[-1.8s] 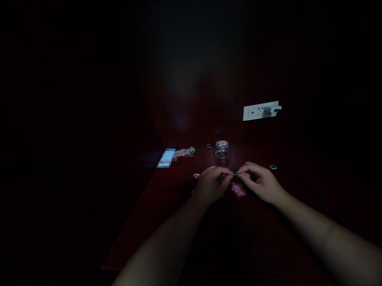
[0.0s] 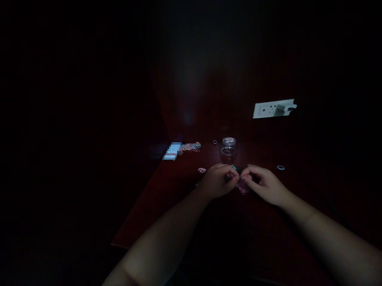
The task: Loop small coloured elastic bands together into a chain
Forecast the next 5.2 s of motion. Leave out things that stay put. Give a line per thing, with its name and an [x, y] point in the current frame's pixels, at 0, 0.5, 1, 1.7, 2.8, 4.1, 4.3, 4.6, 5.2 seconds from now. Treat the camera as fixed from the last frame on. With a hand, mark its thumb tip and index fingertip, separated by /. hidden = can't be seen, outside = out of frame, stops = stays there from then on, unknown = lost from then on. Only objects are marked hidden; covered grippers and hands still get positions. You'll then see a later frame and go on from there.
left hand: [237, 179]/[238, 179] [238, 179]/[238, 179] [236, 178]/[236, 178] [236, 179]/[236, 179] [226, 179]/[228, 178] [191, 161]/[193, 159] [192, 160]/[194, 158] [196, 156]/[194, 152] [192, 155]/[191, 154]

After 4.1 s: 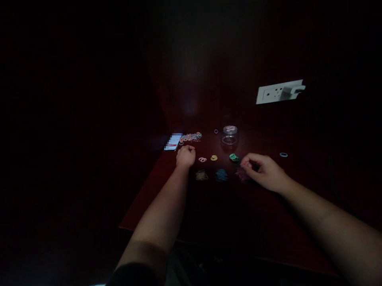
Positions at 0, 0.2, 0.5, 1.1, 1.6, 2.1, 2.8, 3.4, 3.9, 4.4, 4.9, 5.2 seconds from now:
small yellow elastic band: hidden hidden hidden hidden [234, 162] [238, 172] [237, 172] stops
left hand: [192, 151]/[194, 149] [193, 150]/[195, 148] [197, 146]/[195, 142] [193, 145]/[193, 144] [226, 163]/[230, 162] [233, 172]/[239, 173] [234, 172]/[234, 170] [232, 170]/[231, 173] stops
right hand: [241, 167]/[243, 170] [241, 167]/[242, 170] [241, 167]/[243, 170] [244, 163]/[245, 166] [239, 166]/[239, 165] [240, 175]/[243, 177] [241, 175]/[246, 178] [238, 175]/[240, 176] stops

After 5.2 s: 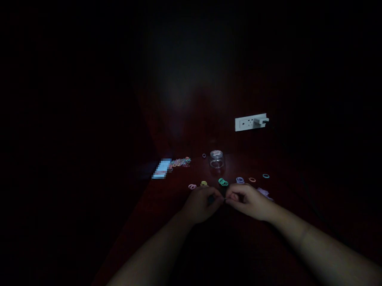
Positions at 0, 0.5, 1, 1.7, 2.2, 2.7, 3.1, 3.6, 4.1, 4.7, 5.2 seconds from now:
small yellow elastic band: [224, 199] [225, 199] [225, 200] [225, 198] [225, 195] [224, 197] [224, 197] [200, 184] [188, 201] hidden hidden
left hand: [222, 198]/[222, 202] [223, 200]/[223, 204] [224, 203]/[223, 202] [223, 200]/[222, 201] [220, 196]/[223, 197] [221, 197]/[222, 199] [220, 197]/[221, 199] [199, 185]/[200, 185] [186, 201]/[188, 201] [182, 195]/[184, 197] [178, 182]/[181, 180]

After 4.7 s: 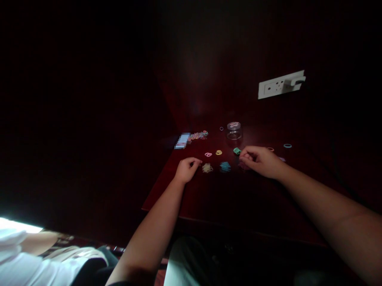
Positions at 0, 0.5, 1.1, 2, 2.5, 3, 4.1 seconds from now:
small blue elastic band: hidden hidden hidden hidden [239, 137] [246, 146] [241, 154]
left hand: [199, 161]/[201, 163] [196, 152]/[199, 150] [202, 143]/[205, 140] [199, 142]/[200, 138] [230, 144]/[236, 138] [241, 155]/[246, 145] [238, 156]/[240, 154]
right hand: [239, 160]/[242, 162] [238, 160]/[242, 163] [239, 160]/[242, 163] [239, 159]/[242, 163] [241, 153]/[242, 151] [245, 149]/[249, 152] [242, 155]/[244, 158]

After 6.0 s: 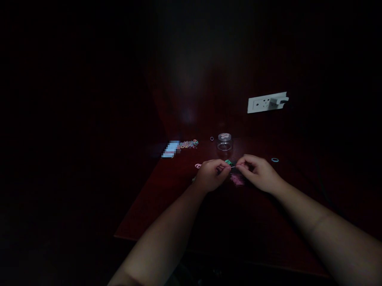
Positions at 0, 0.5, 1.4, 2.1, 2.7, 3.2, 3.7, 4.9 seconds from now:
left hand: [230, 168]/[230, 170] [230, 167]/[230, 169] [230, 170]/[230, 168] [229, 168]/[229, 169] [228, 168]/[229, 169] [228, 168]/[229, 169] [225, 166]/[226, 167] [193, 151]/[195, 149]
right hand: [237, 167]/[238, 170] [237, 167]/[238, 170] [237, 168]/[238, 170] [239, 169]/[240, 172] [242, 173]/[243, 176] [242, 175]/[242, 178] [243, 172]/[244, 176] [240, 166]/[238, 165]

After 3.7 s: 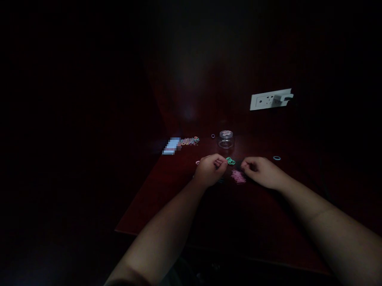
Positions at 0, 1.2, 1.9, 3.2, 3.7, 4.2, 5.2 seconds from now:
left hand: [227, 163]/[227, 164] [194, 148]/[196, 146] [191, 151]/[190, 152] [226, 167]/[227, 168] [229, 171]/[230, 171] [228, 170]/[228, 172] [227, 168]/[227, 171]
right hand: [244, 169]/[245, 173] [241, 163]/[239, 162] [238, 164]/[238, 164] [233, 170]/[234, 172] [234, 171]/[236, 174] [236, 171]/[238, 174] unknown

